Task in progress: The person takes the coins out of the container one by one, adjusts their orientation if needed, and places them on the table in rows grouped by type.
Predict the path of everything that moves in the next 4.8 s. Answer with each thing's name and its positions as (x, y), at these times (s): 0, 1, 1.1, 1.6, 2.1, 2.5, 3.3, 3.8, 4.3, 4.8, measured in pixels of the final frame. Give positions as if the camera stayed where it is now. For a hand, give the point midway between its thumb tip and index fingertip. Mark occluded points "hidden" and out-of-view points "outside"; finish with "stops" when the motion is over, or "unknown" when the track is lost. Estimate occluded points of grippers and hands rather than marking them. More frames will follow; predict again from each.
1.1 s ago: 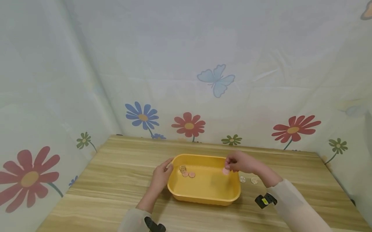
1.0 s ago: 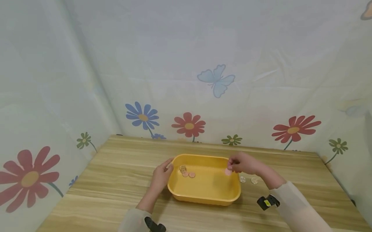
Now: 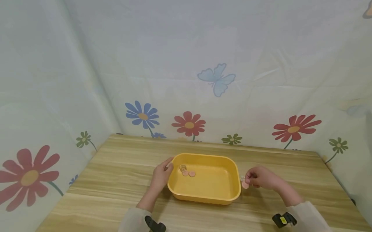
right hand: (242, 181) (242, 187) (242, 187) (241, 186) (240, 185) (240, 181) (233, 164) (220, 160) (205, 160) (194, 164)

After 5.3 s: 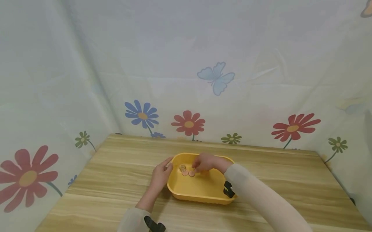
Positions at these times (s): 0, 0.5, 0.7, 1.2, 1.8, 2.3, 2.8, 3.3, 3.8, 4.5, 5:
copper coin: (192, 173) (192, 173) (191, 173) (191, 173) (191, 173) (193, 168) (200, 162) (220, 166) (235, 173) (250, 182) (255, 188)
right hand: (190, 169) (188, 171) (188, 172) (188, 173) (188, 170) (189, 164) (197, 158) (216, 162) (230, 169) (246, 179) (250, 184)

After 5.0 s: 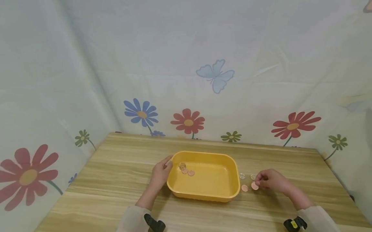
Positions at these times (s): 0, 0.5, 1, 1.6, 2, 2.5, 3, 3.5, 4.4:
right hand: (250, 182) (252, 183) (253, 184) (253, 184) (253, 183) (252, 184) (252, 183) (249, 174) (226, 163)

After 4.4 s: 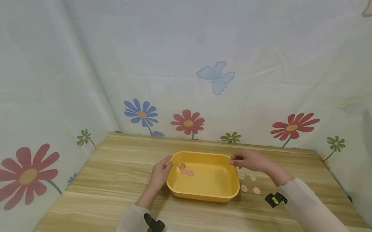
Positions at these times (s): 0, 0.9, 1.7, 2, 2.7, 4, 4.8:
copper coin: (191, 173) (191, 173) (191, 173) (191, 173) (191, 173) (193, 170) (211, 159)
right hand: (225, 163) (202, 161) (191, 166) (191, 168) (188, 170) (190, 167) (208, 155)

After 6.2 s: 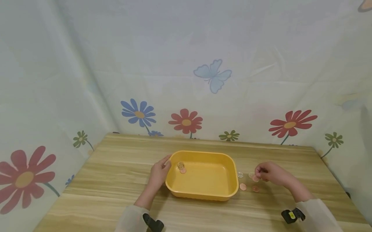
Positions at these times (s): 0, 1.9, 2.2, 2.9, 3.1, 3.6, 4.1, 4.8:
copper coin: (256, 178) hidden (269, 189) stops

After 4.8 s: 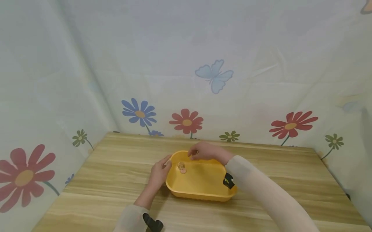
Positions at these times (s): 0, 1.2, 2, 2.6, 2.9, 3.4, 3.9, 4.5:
silver coin: (181, 166) (181, 167) (182, 169) (183, 169) (183, 169) (186, 163) (195, 160) (221, 165)
right hand: (186, 156) (179, 164) (179, 168) (180, 166) (182, 165) (184, 160) (193, 156) (218, 161)

